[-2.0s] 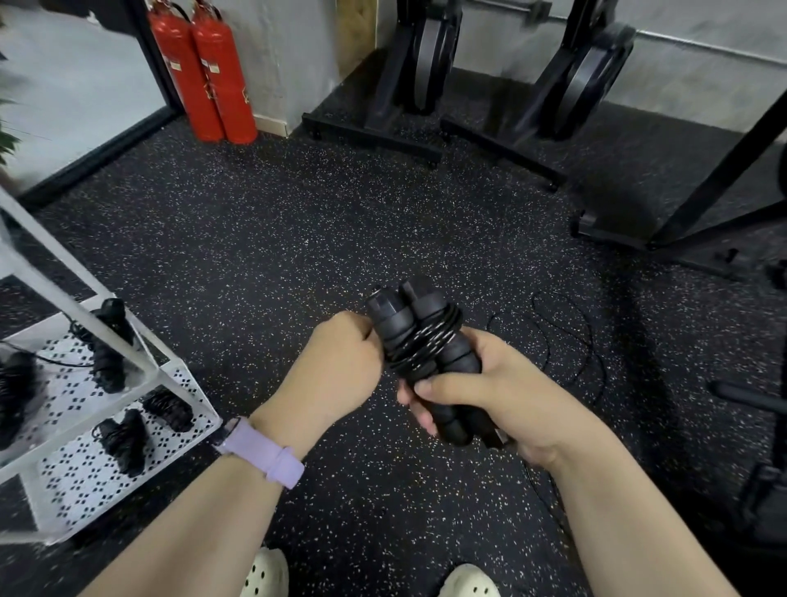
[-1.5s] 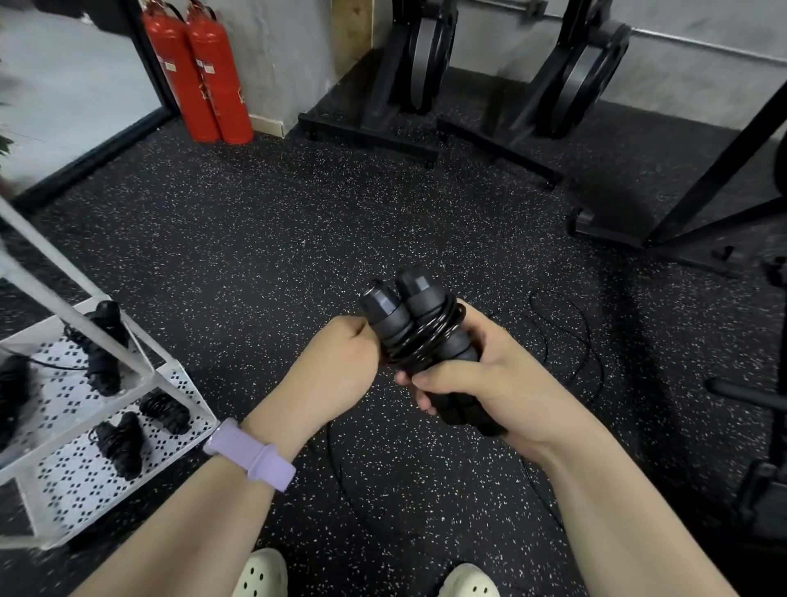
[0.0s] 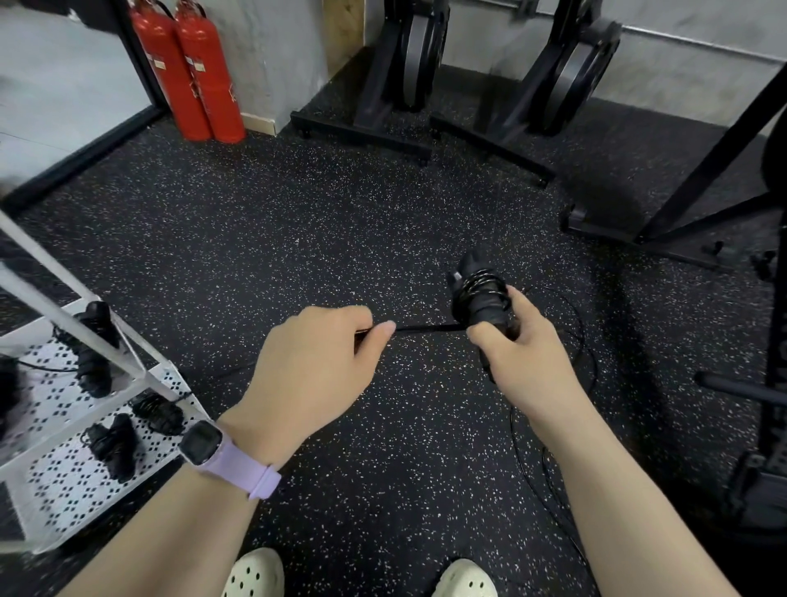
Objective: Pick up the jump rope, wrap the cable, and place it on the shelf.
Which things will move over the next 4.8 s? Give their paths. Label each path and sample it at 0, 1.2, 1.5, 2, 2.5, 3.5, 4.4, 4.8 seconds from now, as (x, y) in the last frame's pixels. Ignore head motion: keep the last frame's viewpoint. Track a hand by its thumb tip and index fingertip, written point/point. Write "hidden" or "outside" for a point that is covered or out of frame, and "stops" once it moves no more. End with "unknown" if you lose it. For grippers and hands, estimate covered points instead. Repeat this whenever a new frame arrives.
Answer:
black jump rope: (482, 305) (416, 341) (416, 314) (404, 314) (473, 281) (402, 421) (409, 347) (452, 290)
left hand: (391, 314)/(352, 352) (374, 337)/(383, 342) (378, 323)/(378, 340) (360, 314)/(358, 334) (341, 275)/(325, 344) (409, 329)/(395, 361) (373, 349)/(361, 376) (386, 295)/(391, 341)
right hand: (473, 319)/(476, 282) (456, 381)/(400, 309) (443, 350)/(399, 319) (429, 357)/(385, 325) (467, 314)/(459, 279) (448, 447)/(390, 415) (439, 392)/(401, 361) (463, 336)/(434, 302)

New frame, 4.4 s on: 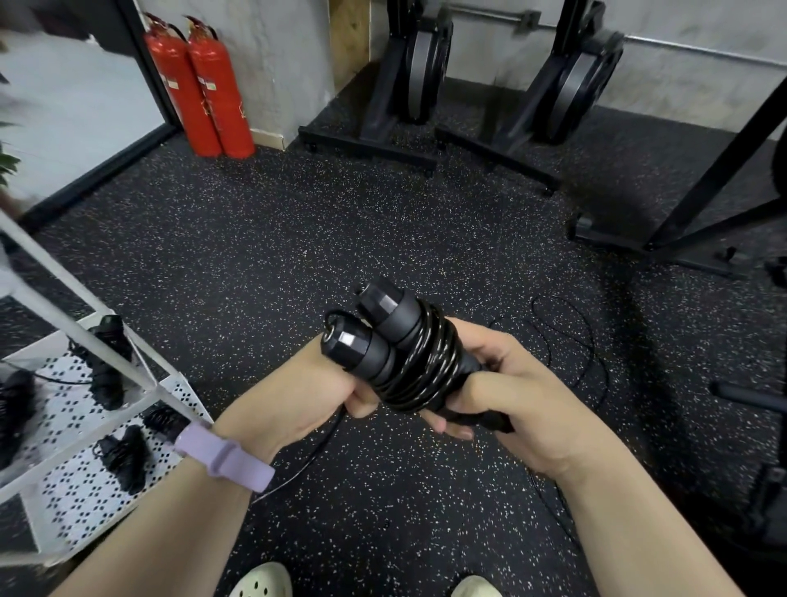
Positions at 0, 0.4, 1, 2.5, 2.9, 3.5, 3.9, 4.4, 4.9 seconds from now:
black jump rope: (416, 359) (458, 302) (460, 311) (411, 372) (408, 352) (443, 310) (468, 306) (471, 297) (485, 288)
left hand: (380, 361)/(368, 388) (392, 308)/(398, 353) (405, 318)/(378, 356) (383, 318)/(398, 329) (367, 333)/(383, 350) (388, 321)/(389, 351) (392, 321)/(397, 346) (471, 365)/(462, 342) (369, 282)/(374, 329)
right hand: (446, 405)/(407, 374) (469, 349)/(440, 314) (468, 340)/(452, 306) (452, 411)/(392, 342) (435, 386)/(383, 302) (449, 346)/(427, 306) (467, 324)/(449, 296) (492, 307)/(456, 296) (505, 290)/(450, 288)

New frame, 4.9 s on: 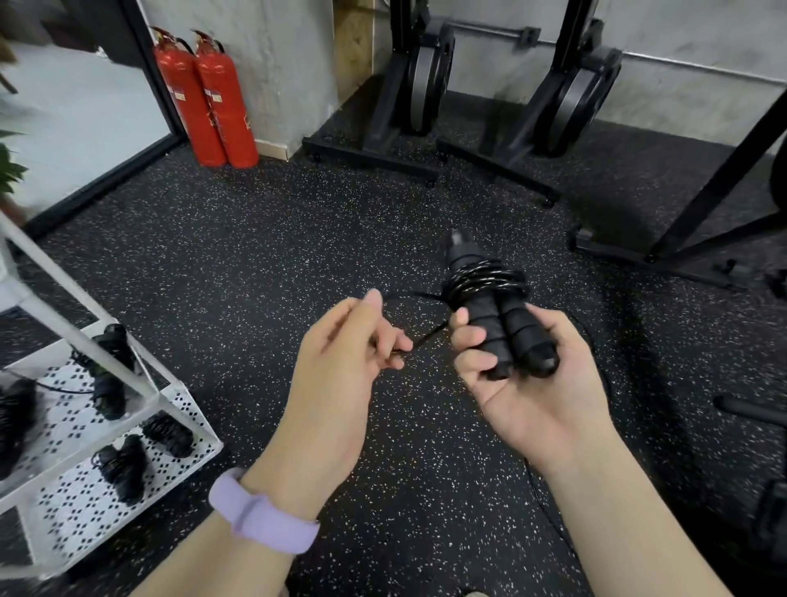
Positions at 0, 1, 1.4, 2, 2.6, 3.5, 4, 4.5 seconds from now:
black jump rope: (492, 303) (455, 315) (452, 319) (472, 318) (459, 317) (492, 303) (490, 304) (484, 295)
left hand: (377, 296)/(382, 343) (446, 369)/(470, 375) (428, 347)/(457, 337) (457, 353)/(439, 343) (440, 331)/(415, 347) (405, 347)/(404, 367) (409, 331)/(397, 368) (385, 319)/(385, 368)
right hand: (512, 305)/(456, 302) (479, 317)/(445, 290) (468, 300)/(419, 310) (459, 302)/(427, 309) (442, 321)/(425, 311) (418, 333)/(514, 279) (418, 340)/(510, 290) (403, 323)/(497, 281)

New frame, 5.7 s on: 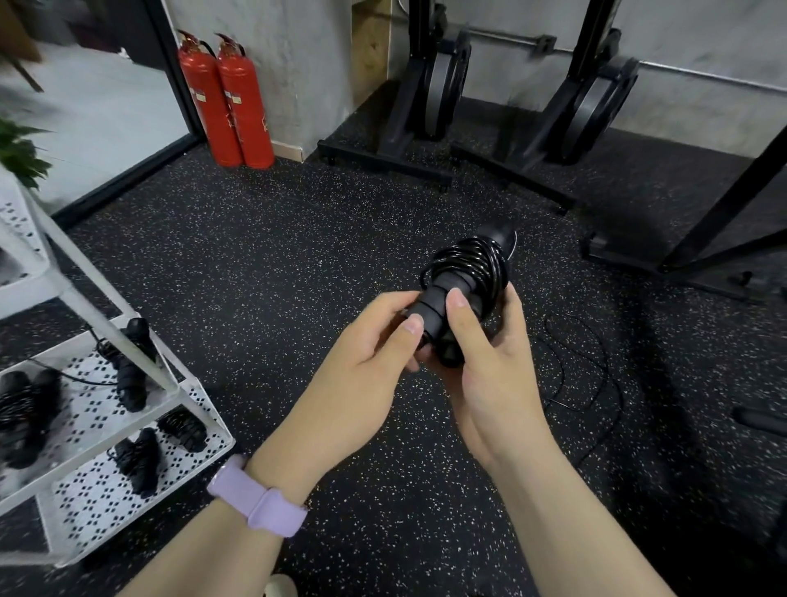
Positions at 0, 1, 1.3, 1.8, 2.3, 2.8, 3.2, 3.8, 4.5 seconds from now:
black jump rope: (465, 286) (347, 275) (210, 259) hidden hidden hidden hidden hidden hidden
left hand: (414, 316)/(435, 294) (328, 301)/(345, 318) (184, 291)/(210, 308) unknown
right hand: (446, 296)/(468, 269) (347, 288)/(365, 263) (236, 275)/(256, 225) unknown

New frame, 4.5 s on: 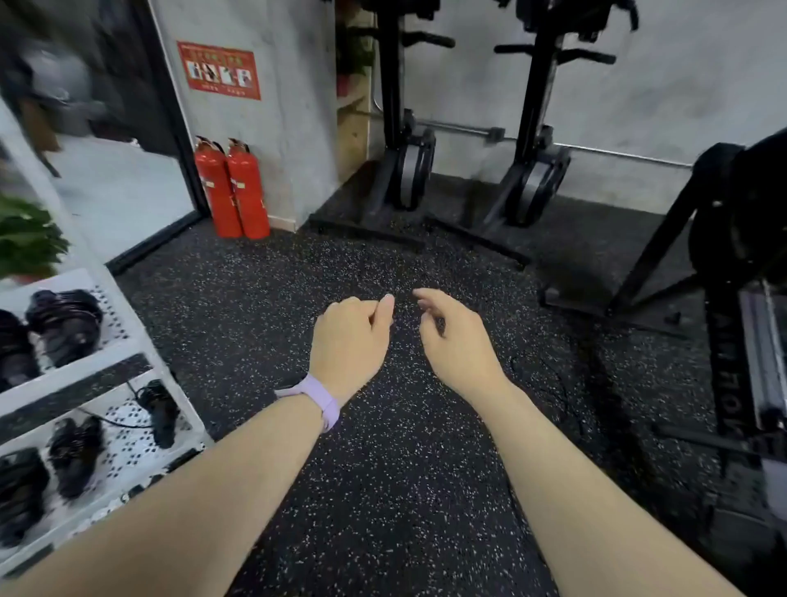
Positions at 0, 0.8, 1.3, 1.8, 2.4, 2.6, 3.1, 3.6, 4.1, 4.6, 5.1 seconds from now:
black jump rope: (553, 400) (553, 400) (553, 400) (553, 400) (553, 400) (528, 445) (525, 447) (513, 455) stops
left hand: (388, 293)/(390, 329) (419, 417)/(414, 429) (416, 444)/(407, 452) (438, 455)/(432, 457) (430, 490)/(428, 489) (436, 488)/(435, 486) (456, 482)/(451, 498) (460, 483)/(469, 489) (488, 500)/(491, 501) (448, 483)/(453, 486) (449, 486)/(452, 489)
right hand: (427, 315)/(416, 290) (467, 437)/(458, 419) (469, 468)/(460, 452) (507, 497)/(500, 483) (528, 539)/(529, 527) (519, 536)/(529, 531) (475, 494)/(474, 500) (480, 483)/(474, 490) (490, 474)/(481, 474) (556, 561)/(566, 546) (526, 524)/(525, 543)

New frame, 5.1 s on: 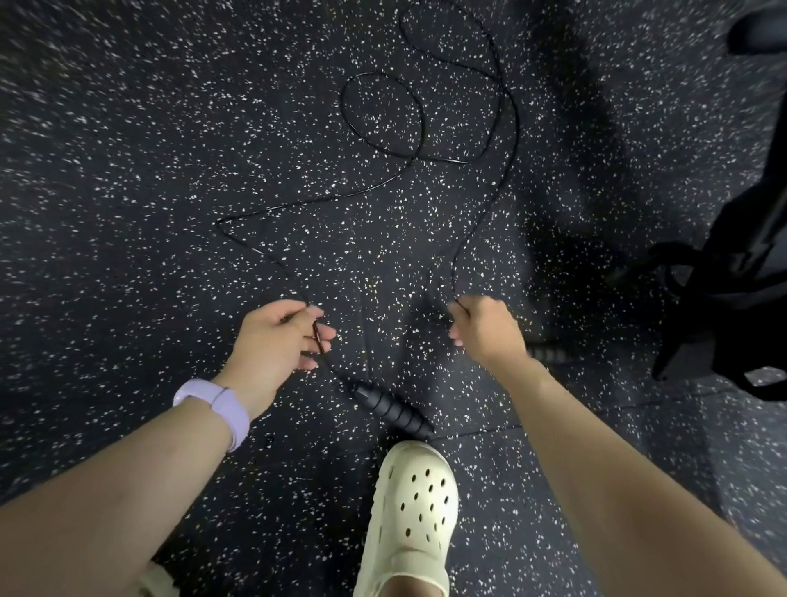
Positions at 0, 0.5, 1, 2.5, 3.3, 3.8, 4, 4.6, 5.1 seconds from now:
black jump rope: (406, 265) (187, 324) hidden hidden hidden hidden hidden hidden hidden
left hand: (312, 311)/(321, 312) (255, 274)/(258, 288) unknown
right hand: (456, 305)/(458, 330) (267, 245)/(275, 290) unknown

